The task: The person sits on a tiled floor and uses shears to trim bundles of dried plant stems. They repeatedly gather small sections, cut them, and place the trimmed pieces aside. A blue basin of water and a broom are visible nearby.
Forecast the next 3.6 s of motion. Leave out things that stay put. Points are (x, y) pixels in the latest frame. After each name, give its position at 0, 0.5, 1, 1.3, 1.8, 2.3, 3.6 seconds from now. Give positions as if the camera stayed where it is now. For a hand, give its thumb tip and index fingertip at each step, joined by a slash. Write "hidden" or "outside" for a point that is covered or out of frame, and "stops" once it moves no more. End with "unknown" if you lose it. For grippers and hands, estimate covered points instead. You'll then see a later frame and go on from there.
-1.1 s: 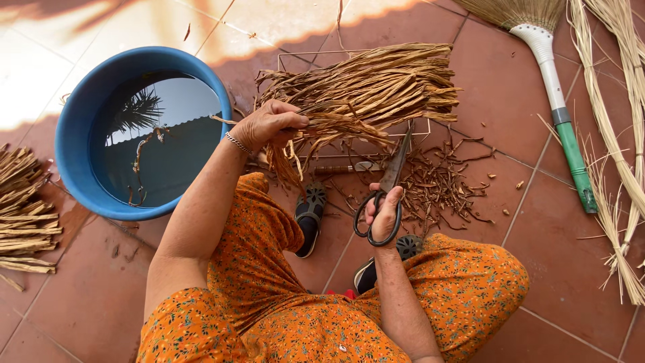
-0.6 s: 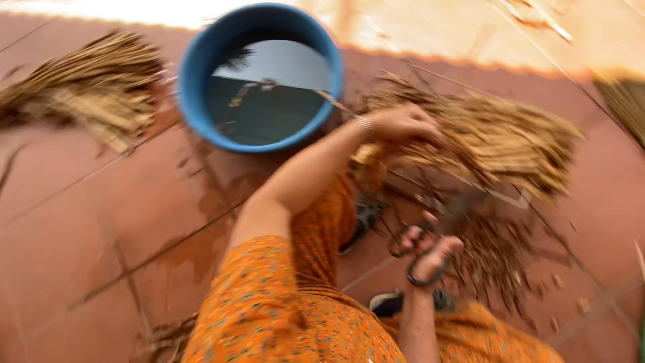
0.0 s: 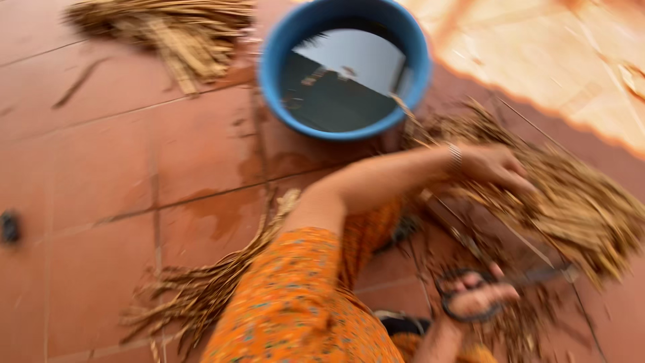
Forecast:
black-handled metal shears: (499, 284) (497, 280) (449, 254) (451, 245) (475, 249) (475, 254) (472, 270)
small bunch of dried plant stems: (504, 192) (490, 174) (493, 175) (502, 191) (515, 201) (518, 199) (485, 196)
left hand: (531, 188)/(523, 193) (497, 174)/(487, 178) (511, 167)/(489, 177) (520, 185)/(503, 195) (531, 198)/(507, 207) (521, 192)/(502, 201) (487, 199)/(478, 200)
right hand: (517, 298)/(492, 268) (498, 297)/(481, 264) (449, 256)/(437, 245) (460, 249)/(438, 237) (498, 272)/(458, 231) (492, 271)/(458, 244) (482, 294)/(462, 253)

